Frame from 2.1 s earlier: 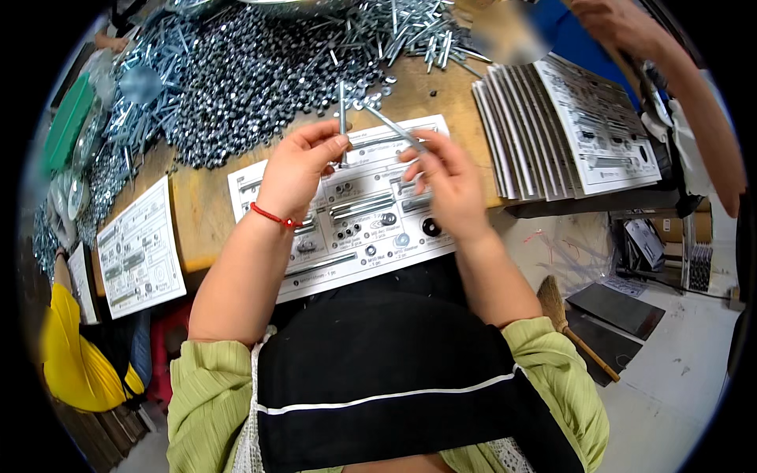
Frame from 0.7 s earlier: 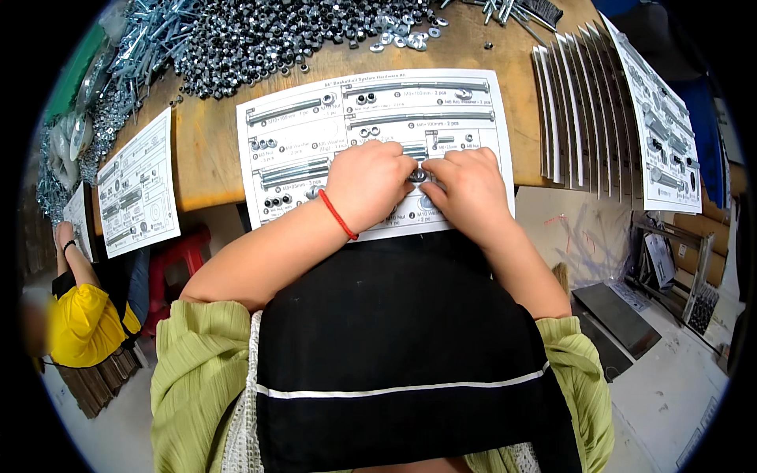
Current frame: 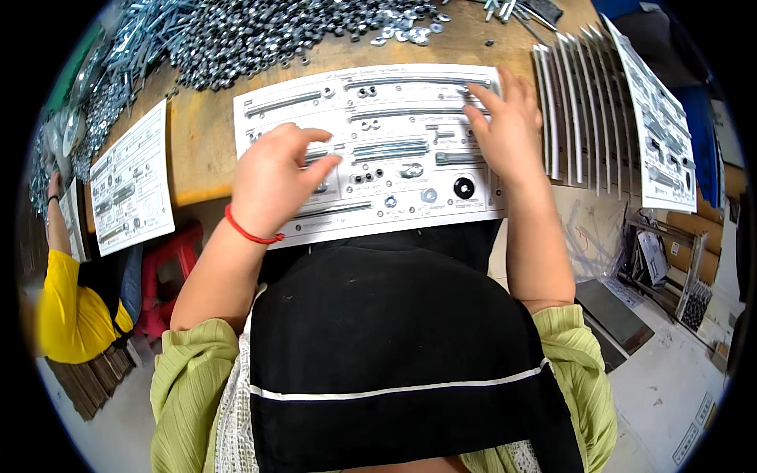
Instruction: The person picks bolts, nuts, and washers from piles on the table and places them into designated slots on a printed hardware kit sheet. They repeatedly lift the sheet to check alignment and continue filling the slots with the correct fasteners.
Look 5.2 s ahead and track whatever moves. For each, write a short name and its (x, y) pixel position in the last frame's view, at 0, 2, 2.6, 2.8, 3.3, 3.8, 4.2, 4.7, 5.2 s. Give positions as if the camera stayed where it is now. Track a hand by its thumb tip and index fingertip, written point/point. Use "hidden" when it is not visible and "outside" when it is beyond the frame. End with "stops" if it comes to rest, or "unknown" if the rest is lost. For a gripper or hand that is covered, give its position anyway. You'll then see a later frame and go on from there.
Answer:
printed hardware kit sheet: (369, 154) (360, 160) (581, 69) (654, 118) (657, 130) (630, 116) (629, 114) (659, 106) (659, 106)
printed hardware kit sheet: (131, 183) (131, 183) (131, 183) (131, 183) (131, 183) (131, 183) (131, 183) (131, 183) (150, 177)
left hand: (328, 161)/(325, 139) (228, 179)/(241, 165) unknown
right hand: (471, 109)/(474, 88) (521, 157)/(533, 130) (713, 149)/(695, 109) (727, 173)/(722, 151) (721, 159)/(715, 157) (700, 146)/(691, 145) (701, 152)/(696, 153) (559, 141)/(551, 89) (192, 140)/(198, 128)

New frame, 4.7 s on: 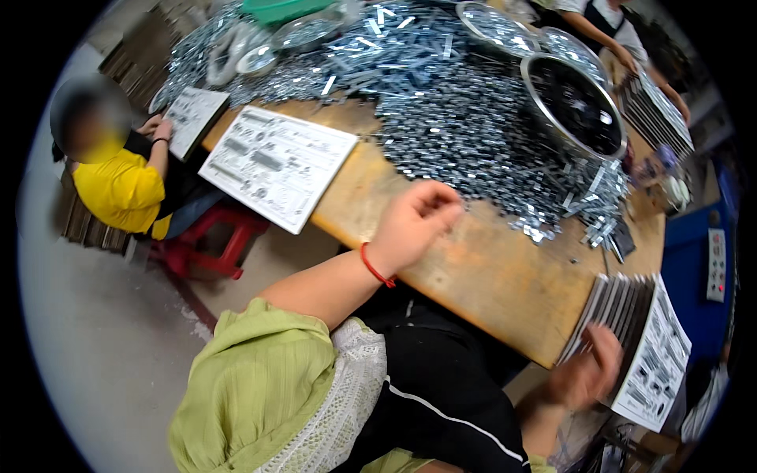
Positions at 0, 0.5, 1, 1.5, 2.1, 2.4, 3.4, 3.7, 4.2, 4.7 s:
printed hardware kit sheet: (277, 166) (279, 167) (305, 197) (423, 262) (456, 280) stops
bunch of silver arc washers: hidden hidden hidden hidden hidden (540, 229) (545, 248) (536, 248) (532, 232) (414, 279)
left hand: (453, 210)/(452, 202) (203, 171)/(205, 172) (219, 194)/(219, 187) (310, 266)/(302, 266) (379, 240)/(367, 240) (492, 242)/(489, 234) (527, 235)/(518, 230) (484, 216)/(476, 210) (377, 211)/(375, 209) (392, 270)/(395, 257)
right hand: (581, 363)/(594, 336) (347, 185)/(351, 175) (379, 223)/(378, 215) (523, 290)/(519, 290) (547, 253)/(549, 246) (538, 238)/(542, 233) (543, 253)/(548, 250) (538, 251)/(543, 252) (529, 238)/(536, 239) (425, 290)/(429, 289)

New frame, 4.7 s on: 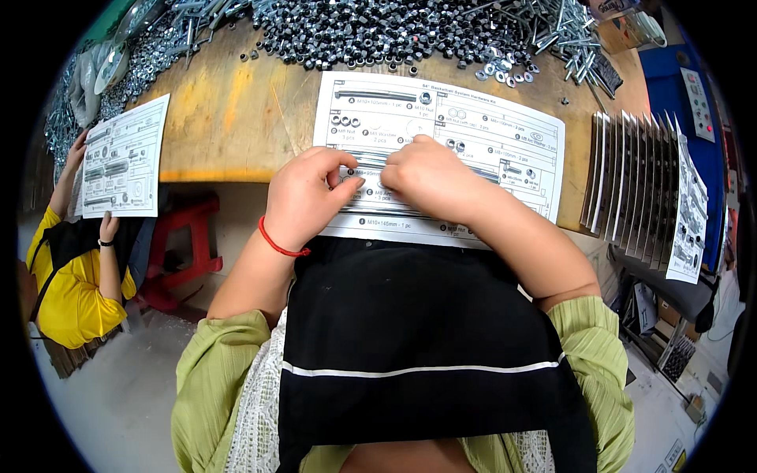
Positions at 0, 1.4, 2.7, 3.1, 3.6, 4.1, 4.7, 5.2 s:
bunch of silver arc washers: hidden (529, 87) (483, 174) (476, 202) hidden hidden (475, 202) (475, 202)
pair of silver arc washers: hidden hidden hidden hidden hidden hidden (498, 70) (538, 88)
left hand: (347, 187)/(343, 170) (302, 141)/(299, 140) (342, 156)/(339, 144) (462, 208)/(464, 195) (369, 193)/(371, 177) (357, 191)/(358, 168) (295, 130)/(292, 126) (294, 130)/(291, 126)
right hand: (398, 193)/(403, 190) (524, 87)/(532, 88) (492, 184)/(491, 178) (481, 210)/(483, 195) (411, 206)/(412, 190) (412, 185)/(414, 164) (500, 73)/(502, 68) (536, 92)/(534, 94)

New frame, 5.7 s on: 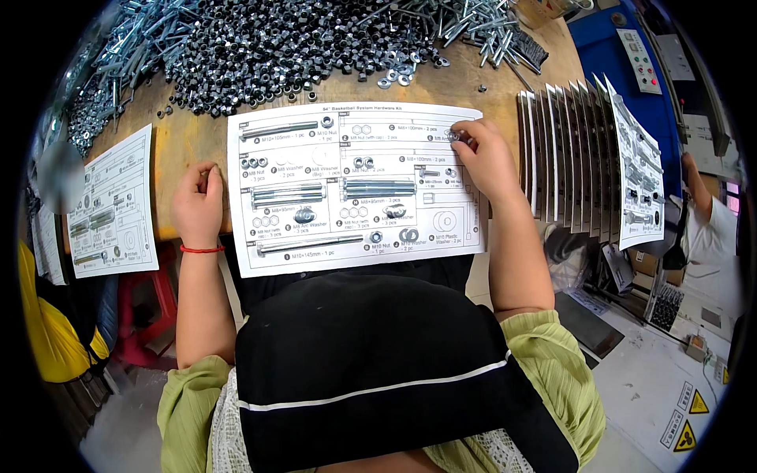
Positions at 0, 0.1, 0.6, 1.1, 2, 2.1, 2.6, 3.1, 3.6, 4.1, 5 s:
short thick silver bolt: hidden hidden hidden (135, 61) (422, 141) (447, 183) (464, 227) (456, 209) stops
left hand: (213, 170)/(211, 167) (213, 169)/(211, 167) (193, 129)/(190, 122) (149, 66)/(144, 62) (383, 138)/(354, 121) (414, 178)/(391, 159) (213, 169)/(208, 159) (204, 180)/(198, 174) (211, 190)/(210, 190) (222, 188)/(221, 186) (218, 189)/(217, 187)
right hand: (458, 142)/(457, 130) (454, 138)/(454, 127) (485, 145)/(486, 138) (492, 148)/(490, 151) (421, 177)/(446, 147) (424, 190)/(445, 164) (469, 220)/(471, 205) (465, 187)/(465, 173) (461, 154)/(463, 141) outside outside

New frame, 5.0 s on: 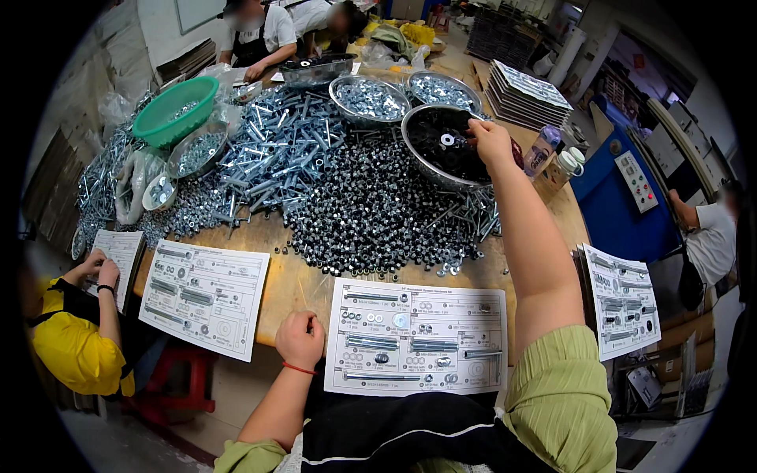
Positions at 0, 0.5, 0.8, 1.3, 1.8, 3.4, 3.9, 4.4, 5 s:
black plastic washer: (473, 130) (490, 199) (483, 363) (481, 369) stops
left hand: (313, 320)/(313, 318) (308, 317)/(307, 316) (304, 316)/(302, 313) (299, 312)/(297, 310) (301, 314)/(299, 309) (410, 282)/(405, 265) (407, 272)/(403, 272) (413, 279)/(416, 265) (414, 274)/(414, 270)
right hand: (467, 122)/(465, 127) (497, 197)/(491, 206) (485, 359)/(492, 362) (478, 379)/(492, 372) (473, 376)/(486, 364) (425, 275)/(421, 262) (427, 274)/(426, 268) (431, 283)/(432, 277) (436, 276)/(435, 269)

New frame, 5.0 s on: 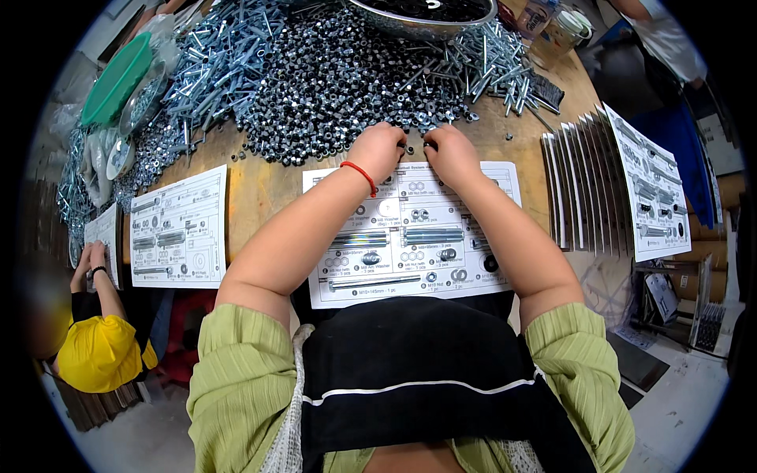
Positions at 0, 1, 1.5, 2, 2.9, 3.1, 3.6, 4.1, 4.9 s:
bunch of black cap nuts: (401, 144) (341, 261) (334, 262) stops
bunch of black cap nuts: (429, 144) (413, 149) (407, 250) (414, 254) stops
pair of black cap nuts: hidden hidden hidden hidden (401, 129) (402, 138) (418, 185) stops
left hand: (400, 149)/(401, 145) (340, 266)/(343, 256) (321, 255)/(316, 246) (280, 225)/(276, 225) (284, 225)/(280, 227) (283, 224)/(279, 226) (294, 226)/(290, 224) (408, 262)/(406, 253) (409, 243)/(407, 230)
right hand: (428, 148)/(426, 141) (413, 151)/(410, 143) (416, 250)/(408, 241) (419, 188)/(416, 175) (399, 135)/(401, 126) (403, 143)/(403, 134) (424, 195)/(421, 187) (430, 261)/(427, 252) (457, 240)/(458, 229)

